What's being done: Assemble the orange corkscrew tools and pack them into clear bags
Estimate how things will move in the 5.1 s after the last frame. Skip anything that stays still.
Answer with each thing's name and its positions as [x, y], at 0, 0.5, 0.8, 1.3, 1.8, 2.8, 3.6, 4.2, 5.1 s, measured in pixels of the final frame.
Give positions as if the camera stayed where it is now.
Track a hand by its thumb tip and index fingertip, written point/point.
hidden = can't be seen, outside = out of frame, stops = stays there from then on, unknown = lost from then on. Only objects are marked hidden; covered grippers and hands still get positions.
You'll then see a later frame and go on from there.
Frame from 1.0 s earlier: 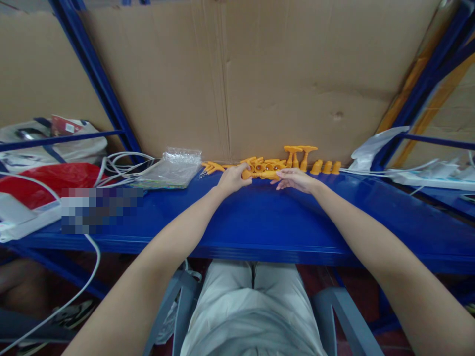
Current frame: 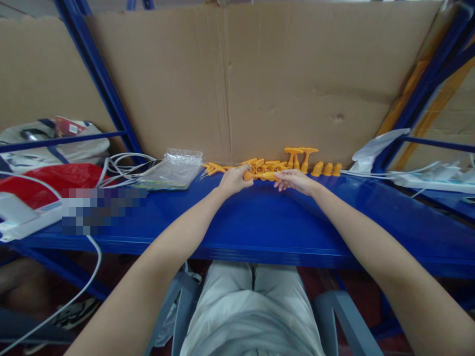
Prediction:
orange T-handle corkscrew: [250, 176] [251, 176] [250, 177] [252, 178] [252, 181] [251, 181] [265, 148] [249, 162] hidden
orange corkscrew cap: [271, 176] [271, 176] [272, 177] [273, 177] [272, 180] [271, 180] [283, 144] [258, 163] hidden
orange T-handle corkscrew: hidden hidden hidden hidden [218, 170] [230, 182] [229, 200] stops
left hand: [250, 180]/[250, 171] [250, 180]/[250, 171] [250, 180]/[250, 171] [237, 166]/[237, 155] [219, 180]/[216, 174] [224, 159]/[227, 158] [244, 188]/[244, 188] [244, 188]/[245, 188] [240, 181]/[240, 182]
right hand: [270, 173]/[275, 180] [270, 171]/[276, 181] [270, 171]/[276, 181] [273, 172]/[277, 181] [271, 175]/[277, 183] [271, 176]/[275, 185] [273, 145]/[277, 141] [254, 165]/[251, 157] [297, 156]/[297, 142]

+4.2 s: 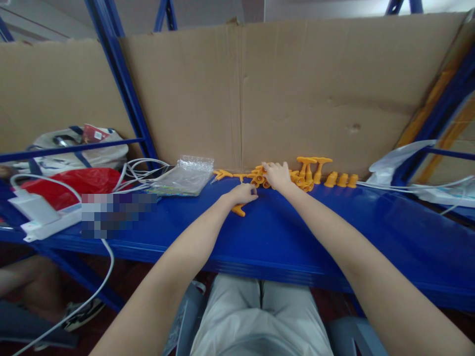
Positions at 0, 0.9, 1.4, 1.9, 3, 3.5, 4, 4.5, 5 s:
orange T-handle corkscrew: [240, 209] [240, 207] [240, 207] [239, 208] [256, 198] [260, 199] [260, 199] [262, 193] [262, 192]
orange corkscrew cap: hidden hidden hidden [333, 177] [296, 197] [291, 195] [293, 195] [287, 192] [285, 192]
left hand: [255, 196]/[255, 196] [251, 189]/[250, 190] [251, 191]/[250, 192] [253, 192]/[250, 193] [255, 201]/[250, 199] [261, 201]/[256, 201] [261, 201]/[256, 201] [264, 195]/[263, 191] [263, 196]/[262, 189]
right hand: [265, 173]/[262, 165] [310, 165]/[310, 151] [330, 181]/[334, 176] [331, 182]/[333, 181] [300, 201]/[299, 196] [295, 200]/[293, 196] [296, 200]/[296, 196] [286, 197]/[288, 195] [284, 190]/[289, 194]

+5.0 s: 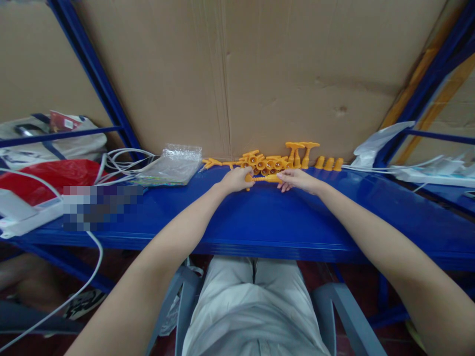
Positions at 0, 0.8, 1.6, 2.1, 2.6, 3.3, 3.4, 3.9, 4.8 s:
right hand: [272, 176]/[276, 180] [278, 164]/[277, 179] [277, 167]/[284, 180] [276, 175]/[274, 165] [274, 177]/[274, 169] [273, 173]/[276, 176] [273, 174]/[276, 176] [270, 180]/[270, 174] [269, 181]/[270, 182]

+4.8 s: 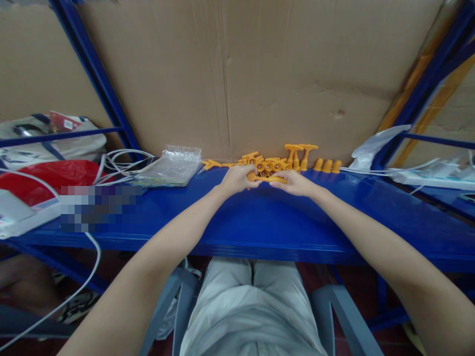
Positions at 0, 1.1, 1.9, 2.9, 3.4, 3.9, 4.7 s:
orange T-handle corkscrew: [253, 177] [253, 176] [251, 174] [257, 166] [261, 160] stops
orange corkscrew cap: [278, 179] [278, 177] [275, 177] [279, 171] [283, 167] stops
left hand: [258, 180]/[254, 175] [258, 178]/[255, 171] [257, 177]/[251, 172] [223, 173]/[223, 161] [234, 179]/[235, 174] [234, 178]/[234, 176] [227, 175]/[227, 174]
right hand: [268, 183]/[269, 184] [267, 181]/[267, 176] [271, 180]/[268, 176] [277, 174]/[275, 168] [279, 170]/[279, 163] stops

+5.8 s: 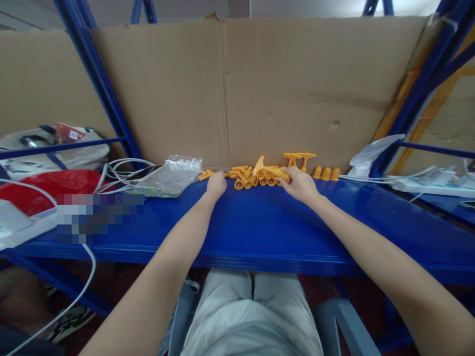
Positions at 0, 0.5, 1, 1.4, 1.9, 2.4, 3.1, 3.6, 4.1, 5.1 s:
orange T-handle corkscrew: [260, 166] [261, 165] [263, 164] [264, 163] [268, 159] [267, 160] [261, 166] [259, 168] hidden hidden
orange corkscrew cap: [282, 174] [283, 173] [285, 173] [284, 172] [288, 168] [281, 167] [271, 168] [267, 167] hidden hidden
orange T-handle corkscrew: [216, 177] [210, 189] [212, 188] [211, 189] [211, 189] [211, 189] [208, 188] [209, 186] [208, 187] [240, 194]
left hand: [220, 177]/[224, 177] [230, 176]/[232, 176] [240, 187]/[241, 188] [240, 187]/[241, 182] [243, 185]/[244, 186] [246, 188]/[248, 181] [227, 182]/[228, 177] [226, 183]/[229, 177] [228, 185]/[230, 178] [238, 197]/[242, 196]
right hand: [279, 177]/[278, 171] [280, 176]/[279, 170] [281, 175]/[281, 168] [282, 175]/[281, 168] [285, 172]/[285, 166] [280, 171]/[280, 168] [267, 167]/[269, 165] [263, 171]/[267, 164] [270, 162]/[275, 153] [327, 179]/[332, 169]

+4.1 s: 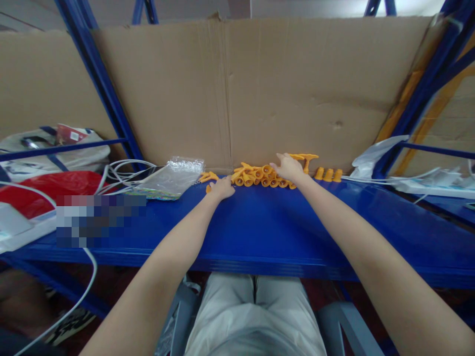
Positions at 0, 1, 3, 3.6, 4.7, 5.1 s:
orange T-handle corkscrew: [210, 188] [242, 195] [256, 198] [254, 193] [252, 183] [251, 183]
orange corkscrew cap: [338, 175] [336, 176] [299, 177] [292, 185] [279, 182] [276, 183]
left hand: [230, 186]/[232, 179] [240, 198]/[244, 197] [249, 201]/[256, 191] [247, 197]/[251, 193] [253, 186]/[254, 182] [252, 186]/[253, 183]
right hand: [272, 163]/[277, 154] [330, 180]/[334, 170] [298, 180]/[300, 175] [295, 190]/[291, 182] [277, 186]/[275, 179] [278, 188]/[276, 179]

